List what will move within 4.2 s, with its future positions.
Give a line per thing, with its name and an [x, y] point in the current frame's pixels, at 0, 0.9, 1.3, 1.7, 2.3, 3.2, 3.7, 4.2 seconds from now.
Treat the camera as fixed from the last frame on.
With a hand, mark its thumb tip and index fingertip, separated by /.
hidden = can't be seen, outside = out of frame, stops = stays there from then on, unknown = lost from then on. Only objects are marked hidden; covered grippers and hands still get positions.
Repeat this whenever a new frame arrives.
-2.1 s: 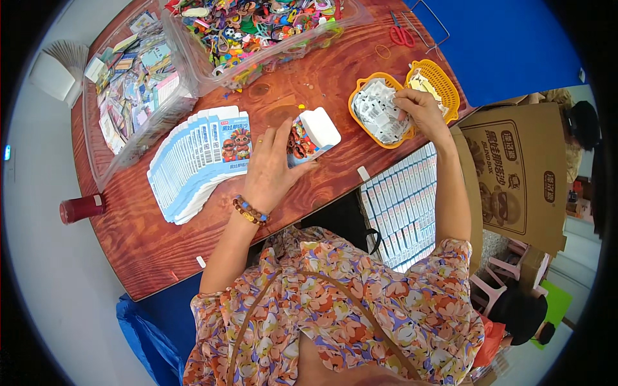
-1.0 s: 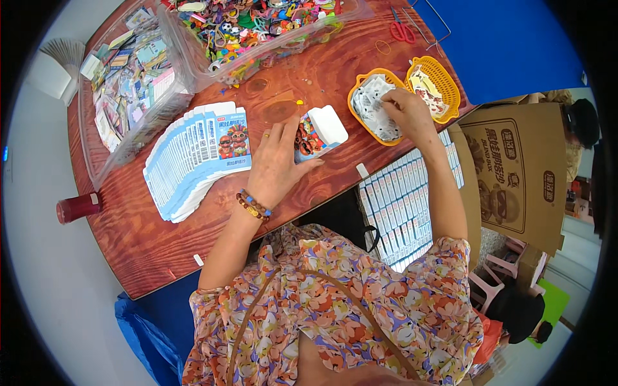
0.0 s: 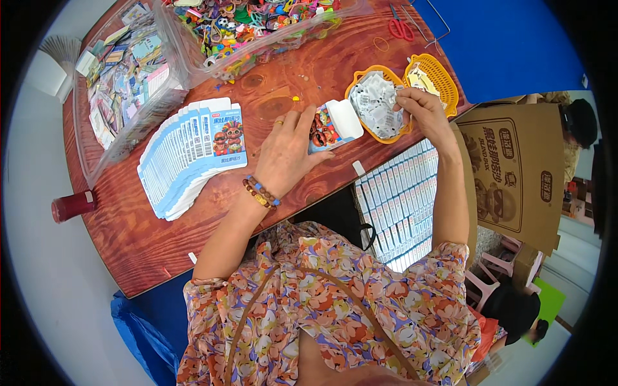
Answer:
light blue cartoon-printed box: [329, 127] [322, 124] [316, 122] [304, 126] [275, 112] [267, 160] [270, 172] [273, 176]
small cream cartoon sticker: hidden [427, 84] [433, 80] [309, 105] hidden hidden hidden hidden
left hand: [324, 154]/[311, 106] [322, 150]/[302, 104] [316, 148]/[297, 103] [310, 147]/[289, 102] [290, 134]/[252, 99] [258, 167]/[248, 138] [261, 179]/[248, 150] [266, 179]/[246, 149]
right hand: [397, 100]/[391, 99] [429, 78]/[429, 78] [430, 77]/[431, 75] [318, 112]/[320, 98] [293, 135]/[297, 107] [285, 146]/[274, 135] [279, 144]/[267, 137] [286, 152]/[274, 142]

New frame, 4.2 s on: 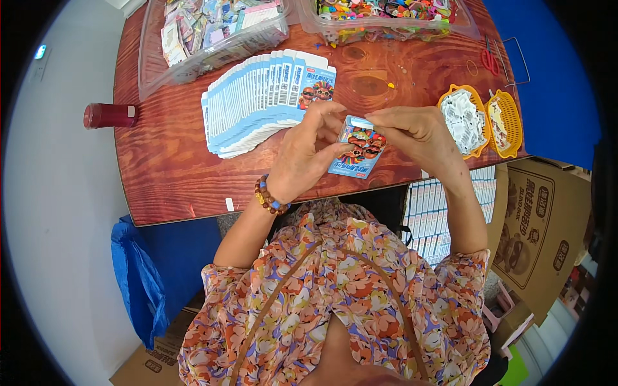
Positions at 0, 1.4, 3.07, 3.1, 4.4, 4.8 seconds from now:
light blue cartoon-printed box: [359, 149] [451, 253] hidden hidden hidden hidden
light blue cartoon-printed box: [317, 90] [317, 90] [326, 116] [328, 115] [323, 131] [325, 144]
left hand: [349, 149]/[341, 113] [377, 191]/[394, 159] [322, 133]/[306, 76] [326, 135]/[306, 77] [323, 131]/[305, 93] [321, 140]/[312, 103]
right hand: [380, 131]/[372, 117] [450, 245]/[453, 247] [345, 91]/[354, 85] [346, 89]/[355, 84] [349, 106]/[344, 95] [349, 108]/[343, 100]

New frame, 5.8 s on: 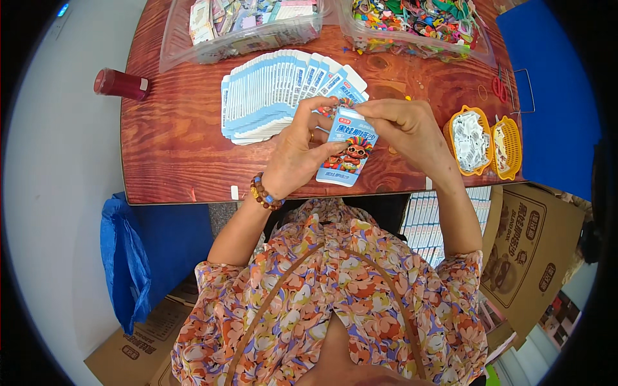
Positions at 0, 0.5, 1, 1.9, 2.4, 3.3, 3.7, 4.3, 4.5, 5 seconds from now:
light blue cartoon-printed box: [348, 149] [352, 149] [345, 118] [260, 99] [296, 93] [332, 96] [342, 104] [359, 77] [361, 80] [358, 87]
pink and white card packet: [296, 13] [296, 13] [296, 13] [290, 8] [321, 63] [342, 85] [349, 98] [364, 68] [366, 72] [359, 79]
pale peach ring band: hidden hidden hidden hidden hidden hidden hidden [401, 19] [388, 46] [365, 77]
left hand: [344, 148]/[332, 104] [347, 148]/[348, 107] [327, 133]/[315, 96] [285, 113]/[243, 88] [314, 110]/[275, 73] [334, 115]/[313, 72] [344, 126]/[322, 83] [359, 100]/[338, 57] [361, 102]/[340, 59] [358, 110]/[338, 67]
right hand: [369, 120]/[359, 108] [371, 132]/[364, 109] [364, 106]/[355, 100] outside [354, 52]/[351, 48] [362, 92]/[351, 79] [392, 22]/[389, 20] [415, 8]/[408, 5] [402, 34]/[397, 29] [389, 47]/[384, 44]

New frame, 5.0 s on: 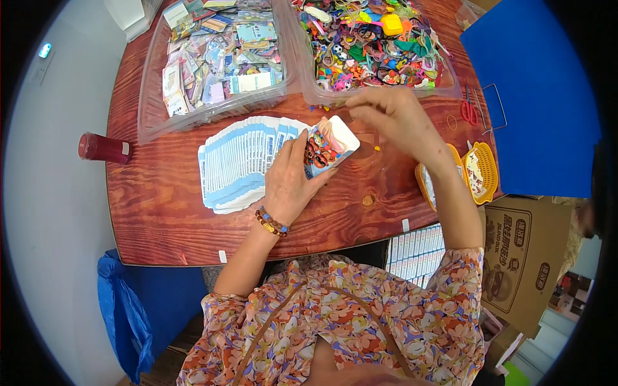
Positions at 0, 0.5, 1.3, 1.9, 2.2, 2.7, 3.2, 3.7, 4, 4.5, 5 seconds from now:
light blue cartoon-printed box: [327, 148] [320, 154] [340, 156] [362, 173] [378, 184] [394, 186] [395, 189] [400, 188] [401, 188] [396, 192] [389, 189]
pink and white card packet: [328, 140] [323, 147] [346, 149] [376, 171] [389, 182] [405, 184] [405, 187] [410, 186] [411, 186] [405, 186] [399, 186]
small dark trinket: hidden [348, 62] [356, 141] hidden hidden hidden hidden hidden hidden hidden hidden
small white sachet: hidden hidden hidden hidden hidden [447, 178] [448, 179] [445, 182] [445, 182] [412, 189] hidden
left hand: [329, 170]/[306, 131] [325, 177]/[300, 138] [344, 179]/[322, 137] [362, 194]/[351, 151] [376, 204]/[371, 161] [384, 205]/[385, 162] [386, 209]/[387, 165] [389, 207]/[391, 166] [389, 206]/[391, 165] [387, 208]/[390, 169] [382, 207]/[380, 167]
right hand: [353, 108]/[349, 103] [355, 63]/[354, 64] [371, 143]/[370, 139] [440, 165]/[442, 160] [438, 171]/[440, 168] [453, 178]/[450, 184] [452, 177]/[451, 189] [449, 177]/[449, 187] [449, 177]/[449, 185] [421, 193]/[421, 188] [436, 177]/[439, 177]

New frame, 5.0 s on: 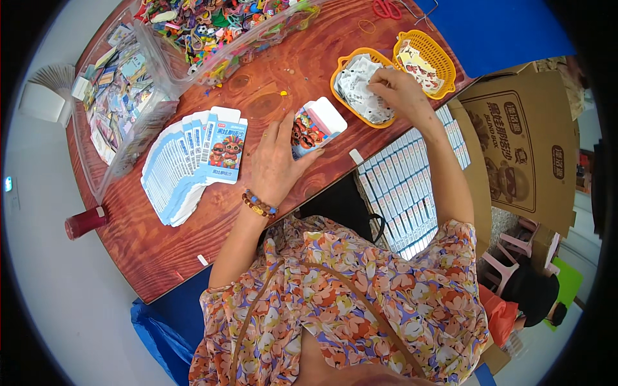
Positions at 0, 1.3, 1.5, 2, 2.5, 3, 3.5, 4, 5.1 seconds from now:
light blue cartoon-printed box: [314, 128] [309, 130] [308, 130] [305, 128] [279, 117] [271, 143] [269, 159] [271, 170] [276, 169]
pink and white card packet: [318, 121] [313, 122] [312, 122] [296, 115] [280, 107] [266, 122] hidden hidden hidden
small cream cartoon sticker: hidden [414, 62] [417, 67] [308, 104] hidden hidden hidden hidden hidden
left hand: [317, 150]/[290, 112] [315, 151]/[287, 115] [314, 151]/[286, 114] [312, 150]/[282, 109] [295, 140]/[251, 107] [257, 147]/[240, 120] [258, 160]/[251, 141] [263, 168]/[253, 147] [265, 165]/[256, 142]
right hand: [371, 90]/[376, 89] [415, 69]/[420, 69] [419, 64]/[422, 65] [320, 103]/[319, 97] [292, 130]/[289, 105] [288, 133]/[275, 112] [283, 143]/[273, 130] [277, 143]/[266, 135] [286, 156]/[270, 139]

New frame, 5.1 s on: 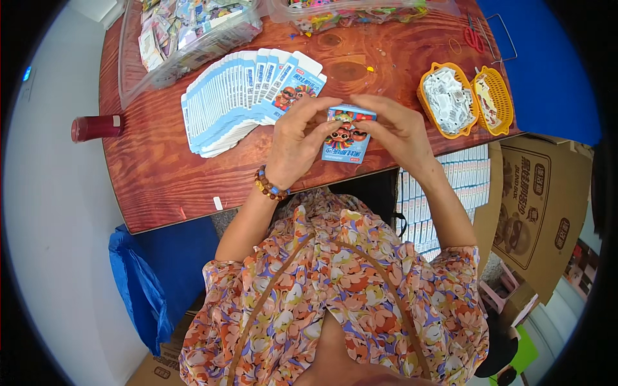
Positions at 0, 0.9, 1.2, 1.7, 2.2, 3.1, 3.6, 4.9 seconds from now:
light blue cartoon-printed box: [348, 135] [359, 164] [393, 189] [437, 223] hidden hidden hidden hidden
light blue cartoon-printed box: [297, 89] [297, 89] [297, 89] [297, 89] [302, 92] [319, 121] [317, 107] [324, 149]
left hand: [338, 127]/[339, 102] [354, 153]/[360, 139] [379, 176]/[385, 159] [365, 159]/[376, 139] [311, 106]/[291, 57] [323, 145]/[299, 89] [324, 125]/[297, 90] [319, 147]/[308, 111]
right hand: [362, 127]/[354, 104] [373, 163]/[369, 144] [399, 191]/[396, 182] [438, 224]/[440, 222] [441, 220]/[444, 209] [338, 107]/[329, 99] [335, 119]/[339, 91] [342, 108]/[331, 103]

